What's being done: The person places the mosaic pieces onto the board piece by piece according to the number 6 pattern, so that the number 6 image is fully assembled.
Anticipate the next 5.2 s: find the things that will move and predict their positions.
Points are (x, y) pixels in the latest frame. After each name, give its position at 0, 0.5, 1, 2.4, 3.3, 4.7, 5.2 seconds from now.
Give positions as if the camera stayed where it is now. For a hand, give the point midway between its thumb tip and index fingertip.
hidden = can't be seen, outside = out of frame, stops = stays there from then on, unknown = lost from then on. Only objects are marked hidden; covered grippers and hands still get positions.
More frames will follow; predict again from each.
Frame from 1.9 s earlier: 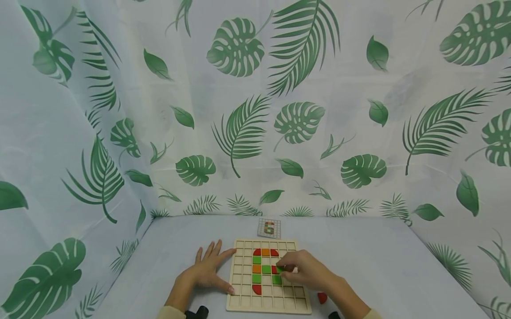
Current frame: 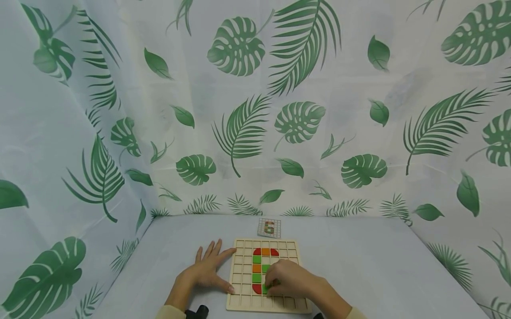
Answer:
right hand: (273, 291) (273, 292) (273, 292) (275, 282) (294, 266) (328, 294) (330, 296)

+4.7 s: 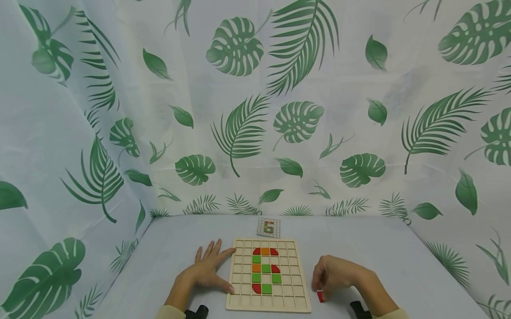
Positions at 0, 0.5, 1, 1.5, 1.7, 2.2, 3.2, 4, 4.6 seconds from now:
red quarter-circle mosaic piece: (321, 296) (321, 296) (319, 292) (316, 288) (313, 279) (301, 268) (286, 273) (280, 283) (278, 288)
right hand: (327, 293) (329, 295) (327, 291) (323, 288) (319, 282) (307, 269) (291, 273) (284, 283) (284, 287)

